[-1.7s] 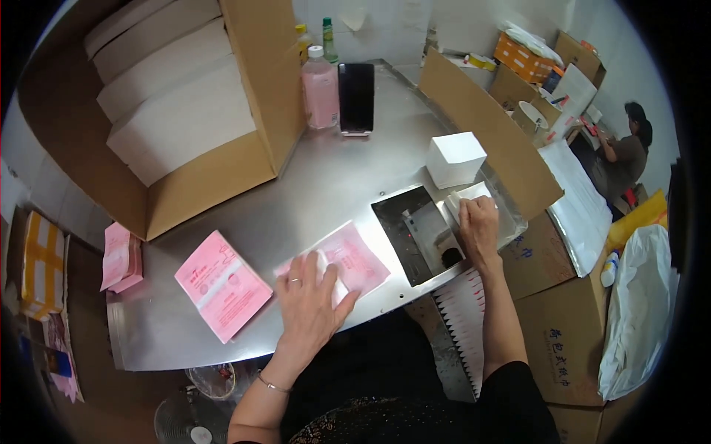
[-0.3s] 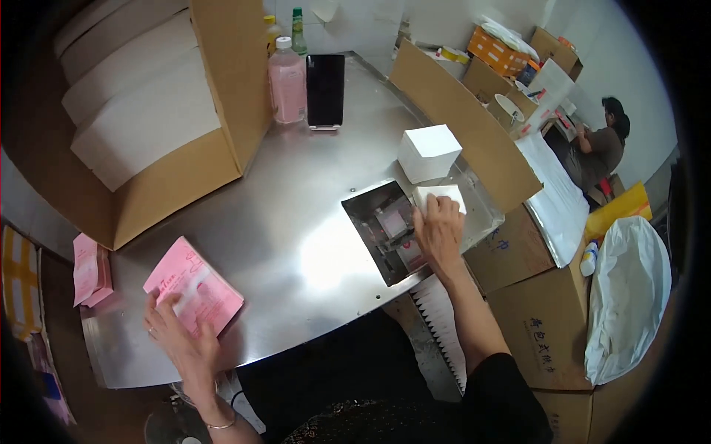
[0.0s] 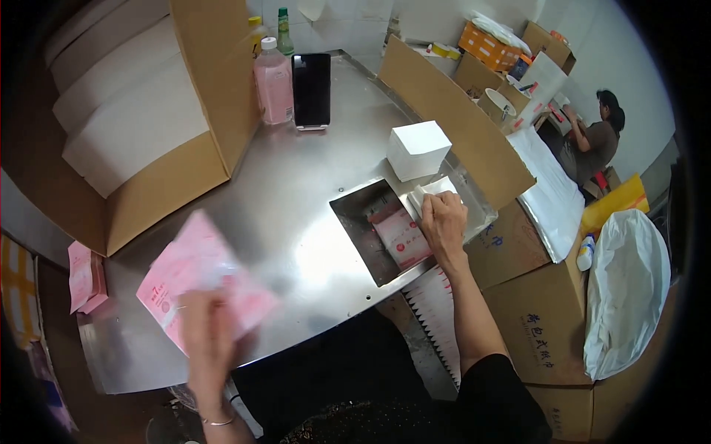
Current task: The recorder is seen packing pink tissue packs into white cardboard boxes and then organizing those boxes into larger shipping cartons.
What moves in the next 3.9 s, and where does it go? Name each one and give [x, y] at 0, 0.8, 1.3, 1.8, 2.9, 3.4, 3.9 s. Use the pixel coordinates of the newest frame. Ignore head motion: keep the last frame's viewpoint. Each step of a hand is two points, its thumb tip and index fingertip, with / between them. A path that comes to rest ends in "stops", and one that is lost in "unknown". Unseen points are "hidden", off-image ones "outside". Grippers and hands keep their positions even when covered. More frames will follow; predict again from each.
pink tissue wrapper: [220, 280] [306, 267] [320, 262] [325, 259] [408, 252] hidden hidden
pink tissue wrapper: hidden [183, 299] [183, 299] [183, 299] [182, 286] [178, 290] [315, 269]
short white tissue stack: [434, 195] [439, 201] [440, 198] [440, 203] [453, 120] hidden hidden
left hand: [223, 314]/[224, 303] [323, 297]/[303, 259] [332, 298]/[299, 272] [324, 306]/[317, 256] [192, 307]/[185, 303] [187, 307]/[182, 305] [318, 307]/[305, 277]
right hand: [424, 201]/[424, 202] [328, 279]/[325, 269] [427, 207]/[430, 205] [325, 291]/[318, 275] [432, 139]/[433, 138] [403, 147]/[409, 148] [353, 263]/[341, 241]

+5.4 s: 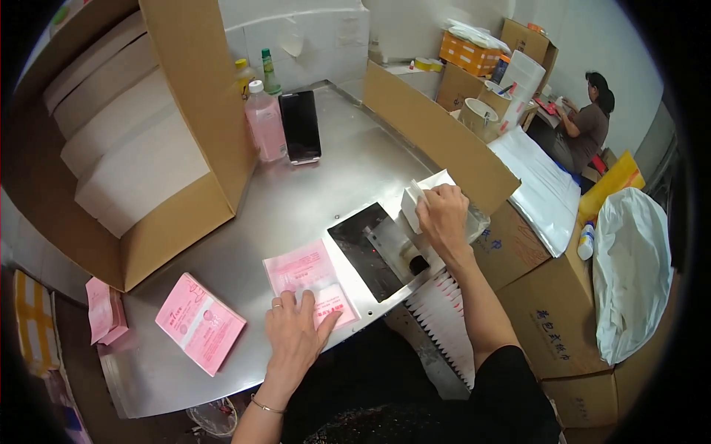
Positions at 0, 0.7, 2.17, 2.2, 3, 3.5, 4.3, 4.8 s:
pink tissue wrapper: [309, 286] [344, 258] hidden hidden hidden hidden hidden hidden
pink tissue wrapper: [200, 323] [200, 323] [321, 284] [322, 279] [334, 293] [354, 256] [405, 263] hidden
pink tissue wrapper: hidden hidden [203, 323] [203, 323] [203, 323] [203, 323] [322, 296] [323, 280]
left hand: [337, 317]/[309, 297] [326, 332]/[319, 290] [336, 324]/[311, 288] [339, 319]/[313, 284] [337, 322]/[329, 299] [313, 333]/[310, 297] [326, 325]/[327, 310] [337, 319]/[311, 278]
right hand: [422, 202]/[424, 195] [348, 262]/[342, 248] [333, 311]/[325, 294] [330, 308]/[322, 293] [415, 228]/[407, 211] [355, 256]/[354, 249] [428, 210]/[428, 196] [325, 297]/[315, 280]

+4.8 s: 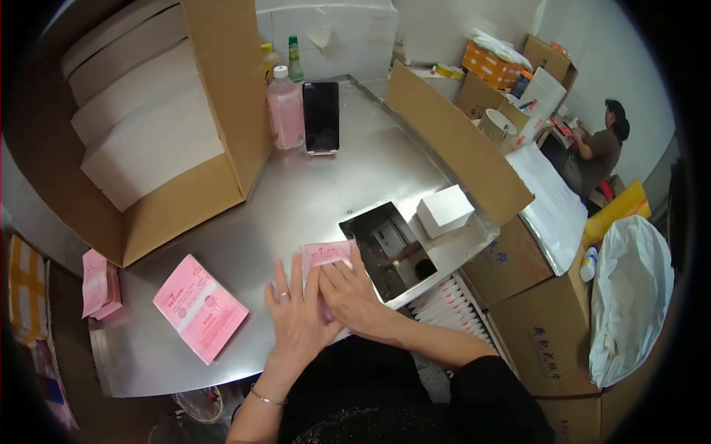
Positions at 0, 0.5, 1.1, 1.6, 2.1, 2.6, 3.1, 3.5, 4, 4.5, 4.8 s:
pink tissue wrapper: [329, 273] [339, 276] [336, 294] [349, 303] [357, 256] [404, 249] hidden hidden hidden hidden hidden
pink tissue wrapper: [200, 307] [200, 307] [200, 307] [200, 307] [200, 307] [201, 296] [334, 290] [337, 274] [322, 281] [347, 289] [346, 289]
left hand: [337, 315]/[316, 270] [339, 312]/[321, 273] [353, 316]/[325, 287] [348, 326]/[337, 302] [323, 332]/[319, 295] [207, 326]/[203, 317] [333, 315]/[332, 305] [341, 317]/[326, 279] [335, 304]/[314, 281] [349, 315]/[340, 291] [347, 313]/[337, 291]
right hand: [328, 291]/[320, 273] [338, 297]/[330, 280] [432, 215]/[434, 205] [425, 231]/[421, 213] [361, 252]/[361, 251] [435, 218]/[441, 215] [443, 219]/[442, 204] [334, 300]/[331, 284] [434, 220]/[439, 217] [445, 212]/[444, 209] [446, 212]/[444, 212]

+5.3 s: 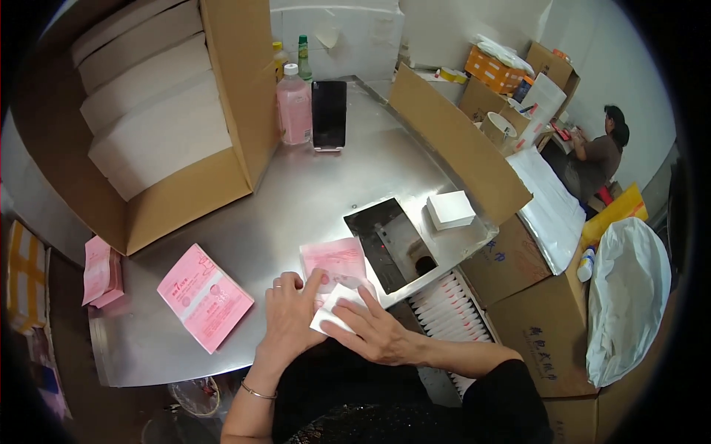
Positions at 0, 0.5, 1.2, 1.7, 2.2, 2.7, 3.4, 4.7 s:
pink tissue wrapper: [336, 273] [377, 246] [412, 268] hidden hidden hidden hidden hidden
pink tissue wrapper: [204, 297] [204, 297] [336, 286] [327, 280] [340, 280] [344, 277] [412, 264] hidden
pink tissue wrapper: hidden hidden [205, 298] [205, 298] [205, 298] [205, 298] [206, 291] [320, 283]
left hand: [331, 312]/[328, 274] [295, 337]/[299, 319] [331, 317]/[337, 302] [335, 310]/[321, 268] [343, 303]/[328, 275] [344, 316]/[339, 271] [202, 321]/[195, 304] [332, 313]/[317, 280]
right hand: [352, 317]/[338, 300] [388, 250]/[387, 245] [438, 221]/[435, 206] [338, 294]/[334, 283] [440, 220]/[441, 217] [345, 307]/[337, 291] [439, 222]/[443, 221] [420, 235]/[435, 221]

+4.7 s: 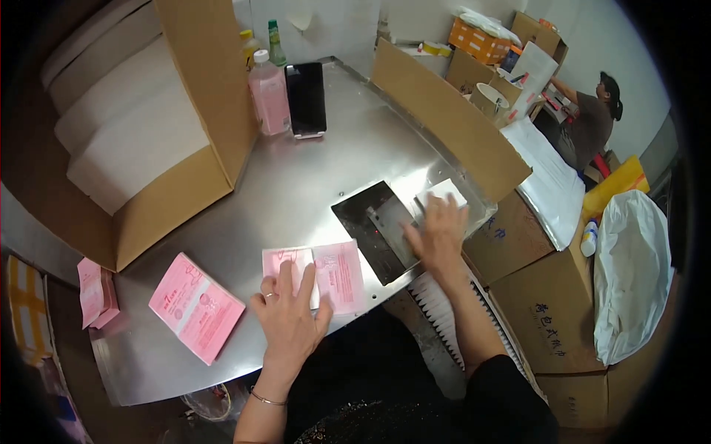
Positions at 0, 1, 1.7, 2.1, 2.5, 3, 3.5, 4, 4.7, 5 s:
pink tissue wrapper: [314, 279] [346, 281] [372, 231] [410, 256] [410, 256] hidden hidden hidden hidden hidden
long white tissue block: [138, 145] [138, 145] [138, 145] [138, 145] [138, 145] [138, 145] [138, 145] [140, 132] [143, 123] [130, 138]
left hand: [330, 308]/[311, 275] [341, 305]/[329, 283] [332, 327]/[332, 299] unknown
right hand: [415, 219]/[429, 204] [441, 206]/[441, 187] [376, 238]/[376, 234] [576, 421]/outside unknown

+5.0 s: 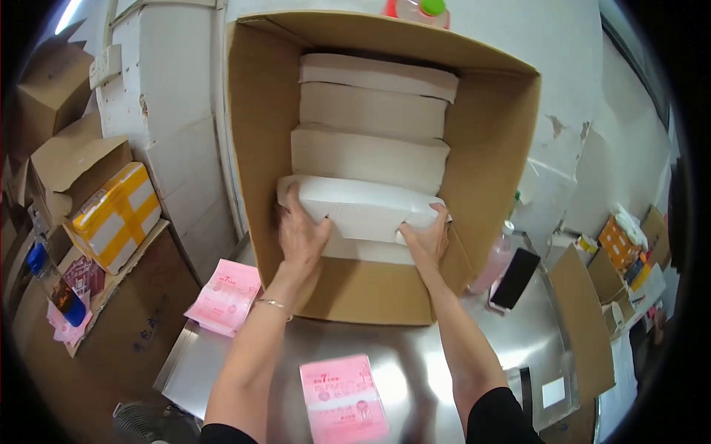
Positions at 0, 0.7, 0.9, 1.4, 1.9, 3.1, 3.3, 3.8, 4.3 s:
white tissue stack: [553, 392] [553, 392] [553, 392] [553, 392] [553, 392] [553, 384] [525, 395] [553, 332] [563, 403]
long white tissue block: [362, 208] [452, 338] [454, 337] [438, 335] [445, 332] hidden hidden hidden hidden
white tissue stack: hidden hidden hidden [549, 328] [557, 334] [557, 334] [557, 334] [548, 328] [559, 386]
white tissue stack: hidden hidden hidden hidden hidden [526, 328] [526, 328] [523, 332] [550, 364]
white tissue stack: hidden hidden hidden hidden hidden [497, 317] [497, 317] [502, 322] [553, 337]
white tissue stack: hidden hidden hidden hidden hidden [417, 349] [450, 327] [470, 318] [538, 316]
left hand: [324, 220]/[293, 183] [417, 342]/[385, 298] [412, 343]/[390, 301] [407, 342]/[373, 302] [411, 342]/[389, 306] [422, 355]/[414, 314] [454, 327]/[448, 322] [470, 319]/[465, 319] [531, 310]/[523, 302]
right hand: [402, 227]/[434, 204] [492, 351]/[512, 320] [491, 361]/[506, 335] [526, 353]/[542, 336] [478, 351]/[495, 333] [521, 384]/[545, 368] [516, 411]/[527, 399] [547, 337]/[540, 337] [555, 405]/[548, 410]

